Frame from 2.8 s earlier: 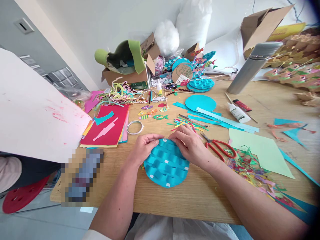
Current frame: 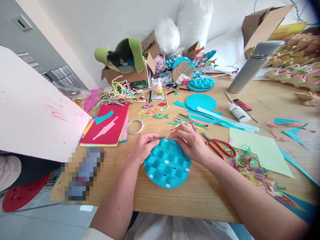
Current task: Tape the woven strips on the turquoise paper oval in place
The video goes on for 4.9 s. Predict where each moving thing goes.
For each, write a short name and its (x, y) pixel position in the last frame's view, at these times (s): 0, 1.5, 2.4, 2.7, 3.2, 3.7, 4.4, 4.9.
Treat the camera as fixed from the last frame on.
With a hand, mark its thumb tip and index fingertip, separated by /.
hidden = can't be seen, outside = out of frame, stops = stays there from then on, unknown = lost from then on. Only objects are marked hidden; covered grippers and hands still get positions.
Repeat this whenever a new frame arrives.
turquoise woven paper oval: (167, 163) (171, 161) (171, 159) (165, 149) (167, 142) (167, 135) (162, 131) (162, 129)
left hand: (163, 142)/(166, 138) (158, 134)/(160, 139) (160, 142)/(160, 141) (154, 136)/(152, 134) (154, 137)/(154, 134) (148, 136)/(148, 130) (146, 130)/(145, 126) (146, 131)/(146, 130)
right hand: (174, 136)/(168, 141) (172, 136)/(176, 142) (173, 134)/(181, 142) (178, 128)/(177, 138) (180, 127)/(185, 134) (186, 131)/(184, 133) (185, 123)/(183, 132) (185, 121)/(182, 135)

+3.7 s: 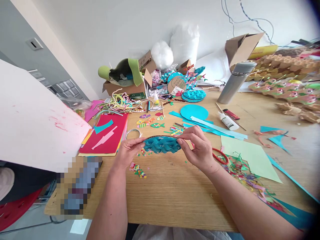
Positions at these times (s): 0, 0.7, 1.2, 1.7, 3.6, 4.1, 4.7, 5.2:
turquoise woven paper oval: (162, 144) (157, 140) (157, 138) (156, 133) (152, 137) (161, 184) (159, 182) (164, 188)
left hand: (145, 145)/(145, 139) (143, 139)/(142, 136) stops
right hand: (179, 140)/(177, 141) (177, 132)/(176, 141) (178, 131)/(176, 143) (167, 142)/(173, 149) (161, 150)/(163, 152) (169, 169)/(172, 171) (165, 165)/(174, 166) (161, 165)/(168, 166)

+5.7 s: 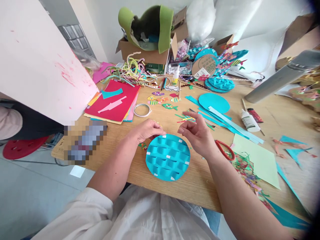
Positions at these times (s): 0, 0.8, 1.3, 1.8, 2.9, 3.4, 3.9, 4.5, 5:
turquoise woven paper oval: (168, 157) (171, 150) stops
left hand: (168, 135)/(164, 138) (168, 128)/(161, 134) stops
right hand: (179, 128)/(179, 119) (175, 133)/(172, 136) stops

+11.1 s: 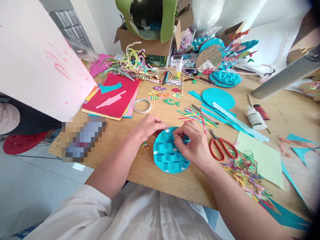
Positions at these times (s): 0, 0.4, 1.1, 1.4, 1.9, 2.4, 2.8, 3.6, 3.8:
turquoise woven paper oval: (172, 151) (172, 150) (173, 150) (173, 150) (173, 154) (177, 155) stops
left hand: (170, 127)/(164, 131) (169, 127)/(163, 131) (171, 127)/(165, 131) (171, 127)/(166, 132) (171, 130)/(165, 134) (174, 131)/(167, 134) stops
right hand: (176, 134)/(175, 139) (174, 134)/(172, 137) (174, 131)/(173, 134) (183, 128)/(180, 125) (174, 134)/(171, 133) (184, 128)/(183, 132) (176, 135)/(174, 136) (250, 161)/(251, 167) (270, 172)/(264, 176)

